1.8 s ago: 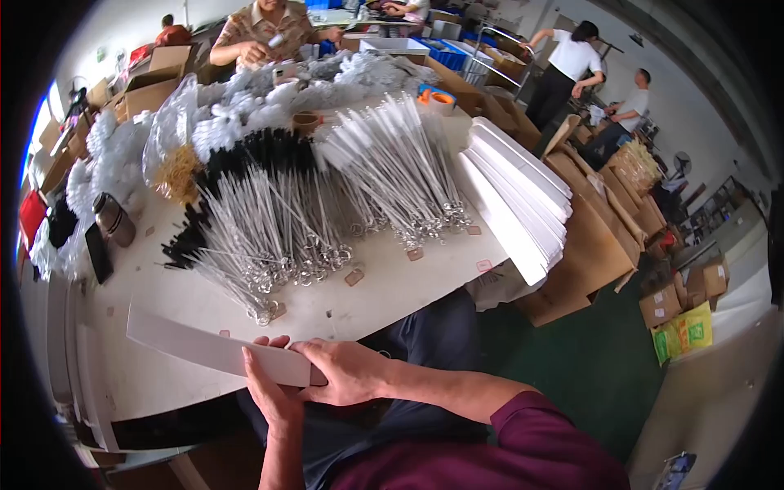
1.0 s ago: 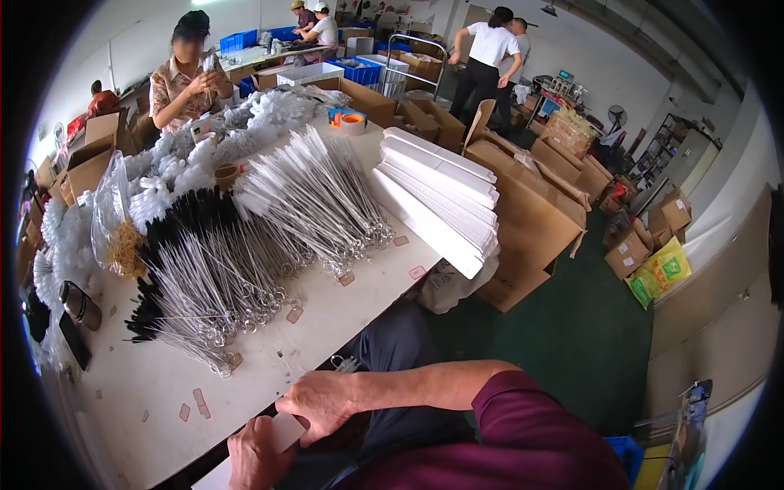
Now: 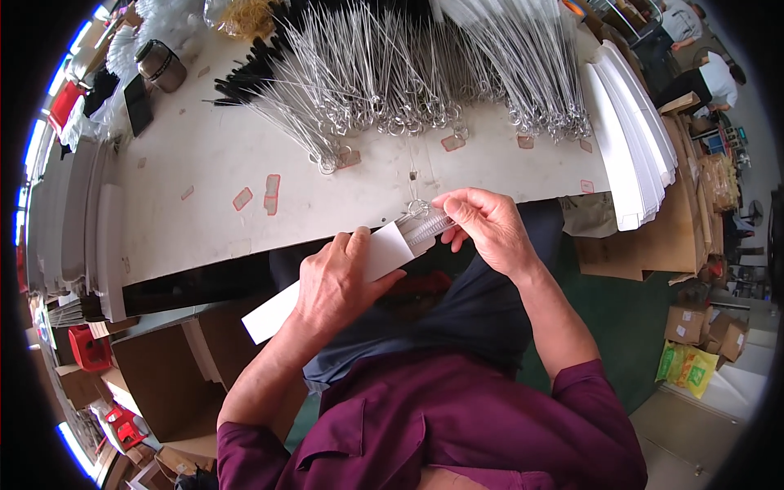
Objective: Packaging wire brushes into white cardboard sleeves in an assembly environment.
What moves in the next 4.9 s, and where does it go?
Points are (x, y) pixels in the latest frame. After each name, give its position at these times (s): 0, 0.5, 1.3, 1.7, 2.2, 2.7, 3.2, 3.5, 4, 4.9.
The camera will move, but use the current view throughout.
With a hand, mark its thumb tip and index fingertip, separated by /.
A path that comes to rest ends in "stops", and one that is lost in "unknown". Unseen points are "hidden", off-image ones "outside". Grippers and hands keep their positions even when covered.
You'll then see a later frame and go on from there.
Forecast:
white cardboard sleeve: (328, 282) (325, 284) (346, 283) (350, 277) (379, 273) (383, 275) (382, 280) (375, 279) (378, 287) (365, 284)
bundle of ringed wire brushes: (421, 220) (422, 235) (418, 236) (413, 235) hidden hidden hidden hidden hidden hidden
left hand: (391, 277)/(363, 234) (393, 279)/(369, 239) (407, 275)/(374, 237) (404, 278)/(368, 241) (408, 289)/(375, 247) (406, 284)/(383, 240) (404, 285)/(377, 245) (396, 281)/(369, 248) (401, 295)/(376, 262) (391, 287)/(367, 254)
right hand: (448, 200)/(433, 207) (432, 216)/(428, 220) (403, 256)/(420, 197) (418, 255)/(425, 213) (417, 264)/(397, 254) (411, 260)/(406, 241) (402, 269)/(397, 261) (384, 266)/(388, 262) (393, 255)/(398, 264) (375, 282)/(375, 249)

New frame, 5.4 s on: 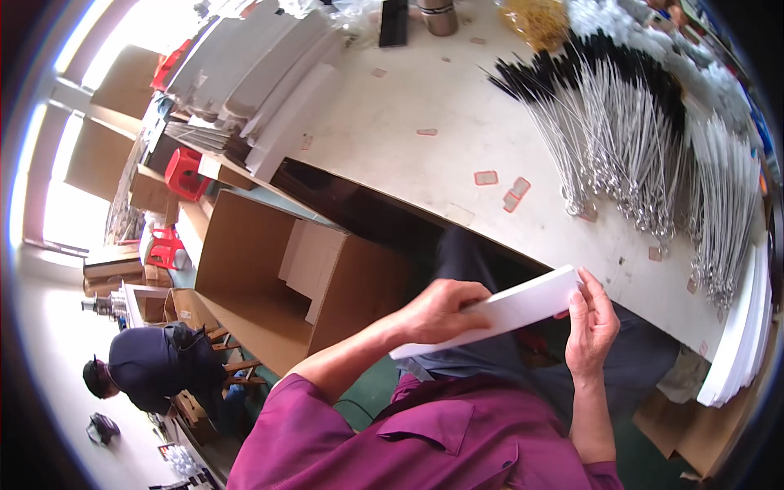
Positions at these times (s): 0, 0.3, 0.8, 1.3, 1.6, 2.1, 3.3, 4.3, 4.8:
white cardboard sleeve: (492, 314) (352, 162) (299, 112) (323, 106) stops
white cardboard sleeve: (733, 331) (733, 331) (733, 331) (733, 331) (733, 331) (736, 319) (561, 242) (547, 237) (549, 240)
left hand: (485, 324)/(488, 308) (362, 176)/(355, 164) (304, 117)/(306, 111) (435, 161)/(437, 144) (443, 161)/(445, 151) (444, 164)/(445, 155) (569, 285)/(607, 248) (566, 265)/(597, 226) (563, 268)/(594, 232)
right hand: (573, 296)/(576, 274) (585, 259)/(585, 252) (582, 261)/(583, 259) (689, 305)/(697, 301) (705, 369)/(727, 357) (706, 364)/(722, 357) (592, 300)/(604, 261) (611, 265)/(619, 254) (611, 267)/(599, 264)

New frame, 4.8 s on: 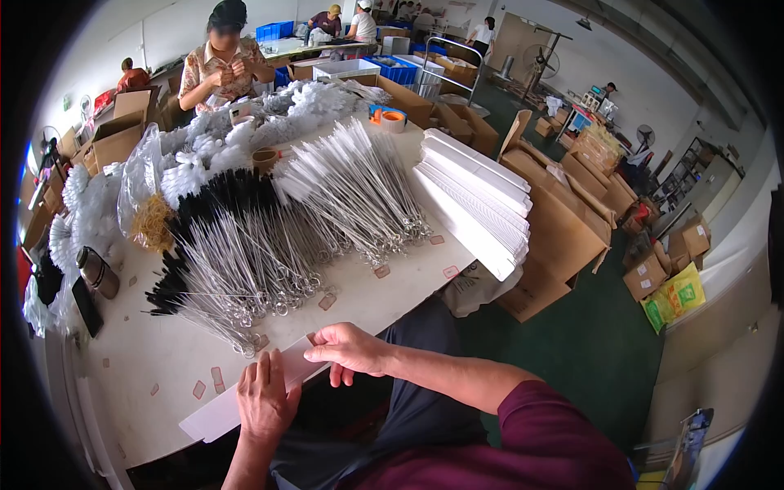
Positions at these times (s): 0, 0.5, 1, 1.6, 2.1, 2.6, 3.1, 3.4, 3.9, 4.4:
white cardboard sleeve: (255, 390) (264, 391) (275, 386) (276, 373) (274, 366) (274, 368) (287, 374) (292, 369) (285, 377) (287, 410)
left hand: (293, 385)/(274, 350) (297, 388)/(279, 355) (299, 394)/(278, 363) (278, 400)/(256, 366) (273, 393)/(246, 361) (277, 389)/(255, 365) (294, 405)/(262, 371) (279, 407)/(253, 373) (265, 415)/(231, 379) (310, 411)/(288, 382)
right hand: (305, 353)/(307, 355) (313, 372)/(301, 335) (316, 374)/(302, 348) (313, 377)/(295, 343) (312, 367)/(292, 338) (317, 365)/(296, 339) (317, 380)/(296, 350) (304, 384)/(283, 357) (336, 372)/(321, 333) (349, 363)/(328, 355)

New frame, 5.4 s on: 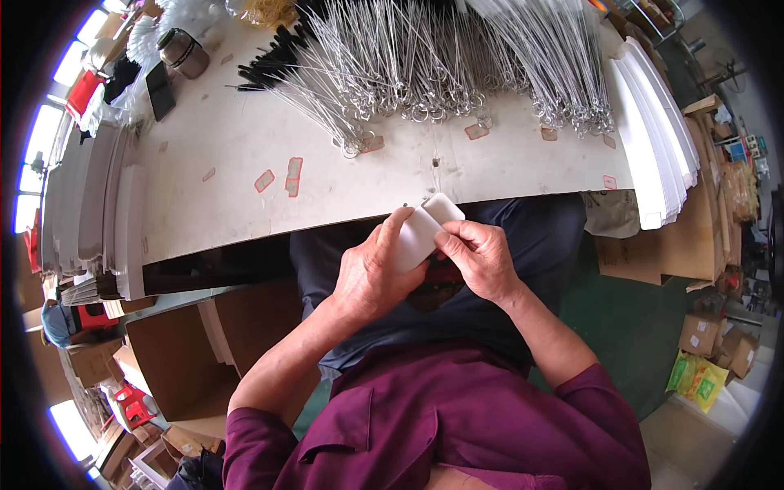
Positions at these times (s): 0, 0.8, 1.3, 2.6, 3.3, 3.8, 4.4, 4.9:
white cardboard sleeve: (407, 243) (396, 278) (391, 285) (402, 278) (394, 276) (304, 271) (210, 221) (205, 213)
left hand: (421, 265)/(406, 208) (421, 267)/(406, 239) (417, 270)/(395, 240) (419, 286)/(402, 251) (415, 286)/(396, 250) (331, 262)/(299, 236) (222, 142)/(199, 147) (355, 152)/(344, 146)
right hand: (437, 235)/(434, 237) (413, 256)/(415, 246) (409, 258)/(407, 241) (426, 252)/(432, 259) (408, 280)/(407, 244) (409, 213)/(412, 191) (419, 178)/(418, 172) (421, 180)/(419, 174)

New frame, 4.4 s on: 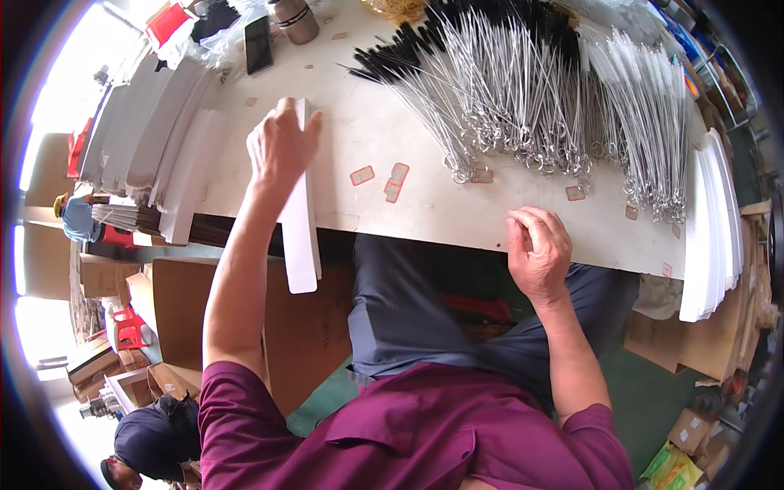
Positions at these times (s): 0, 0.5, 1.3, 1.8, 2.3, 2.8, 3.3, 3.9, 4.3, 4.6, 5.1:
black-bristled wire brush set: hidden hidden (416, 112) (408, 101) (354, 39) (292, 48) (580, 188) (646, 203) (663, 232) (661, 230) (658, 228)
left hand: (325, 118)/(297, 114) (460, 175)/(451, 165) (454, 177)/(450, 171) (424, 155)/(421, 150) (298, 29)/(307, 29) (134, 15)/outside (471, 229)/(403, 194) (542, 300)/(556, 301) (614, 219)/(609, 212) (632, 184)/(628, 172) (629, 175)/(623, 176)
right hand: (515, 220)/(516, 214) (516, 222)/(517, 216) (513, 221)/(514, 218) (471, 194)/(474, 168) (426, 174)/(438, 133) (429, 173)/(437, 139) (596, 207)/(487, 175) (650, 201)/(625, 182) (665, 225)/(651, 211) (663, 226)/(651, 212) (658, 224)/(644, 212)

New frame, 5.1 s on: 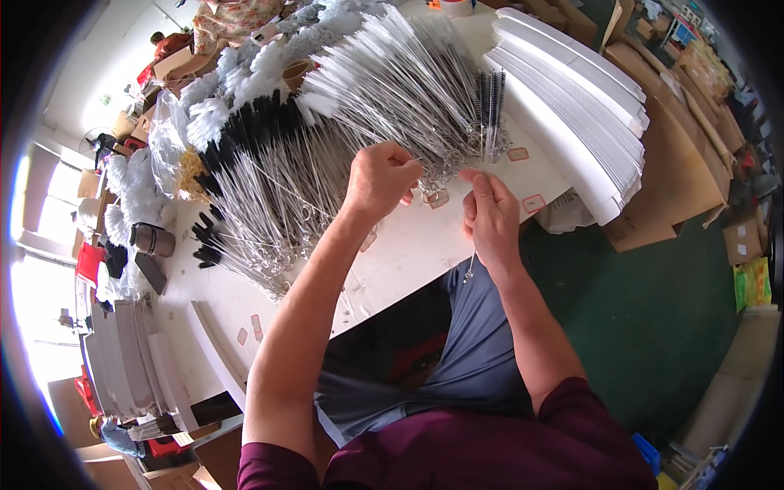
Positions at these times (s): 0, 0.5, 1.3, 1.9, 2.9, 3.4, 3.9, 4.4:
white cardboard sleeve: (217, 360) (217, 360) (217, 360) (217, 360) (217, 360) (225, 364) (223, 346) (210, 354)
black-bristled wire brush set: (485, 178) (425, 140) (426, 128) (282, 307) (339, 309) (339, 328) (335, 365) (346, 367)
white-bristled wire brush set: (385, 120) (345, 131) (228, 193) (230, 320) (335, 307) (335, 327) (332, 364) (342, 367)
left hand: (412, 166)/(411, 170) (366, 170)/(367, 186) (136, 188)/(147, 191) (133, 264)/(145, 262) (244, 332)/(222, 322) (224, 354)/(226, 360) (213, 333)/(217, 313) (201, 338)/(207, 319)
right hand: (480, 174)/(459, 178) (424, 139)/(407, 154) (414, 115)/(403, 129) (239, 274)/(240, 311) (346, 320)/(350, 330) (351, 337)/(357, 344) (347, 374)/(358, 376) (359, 376)/(376, 379)

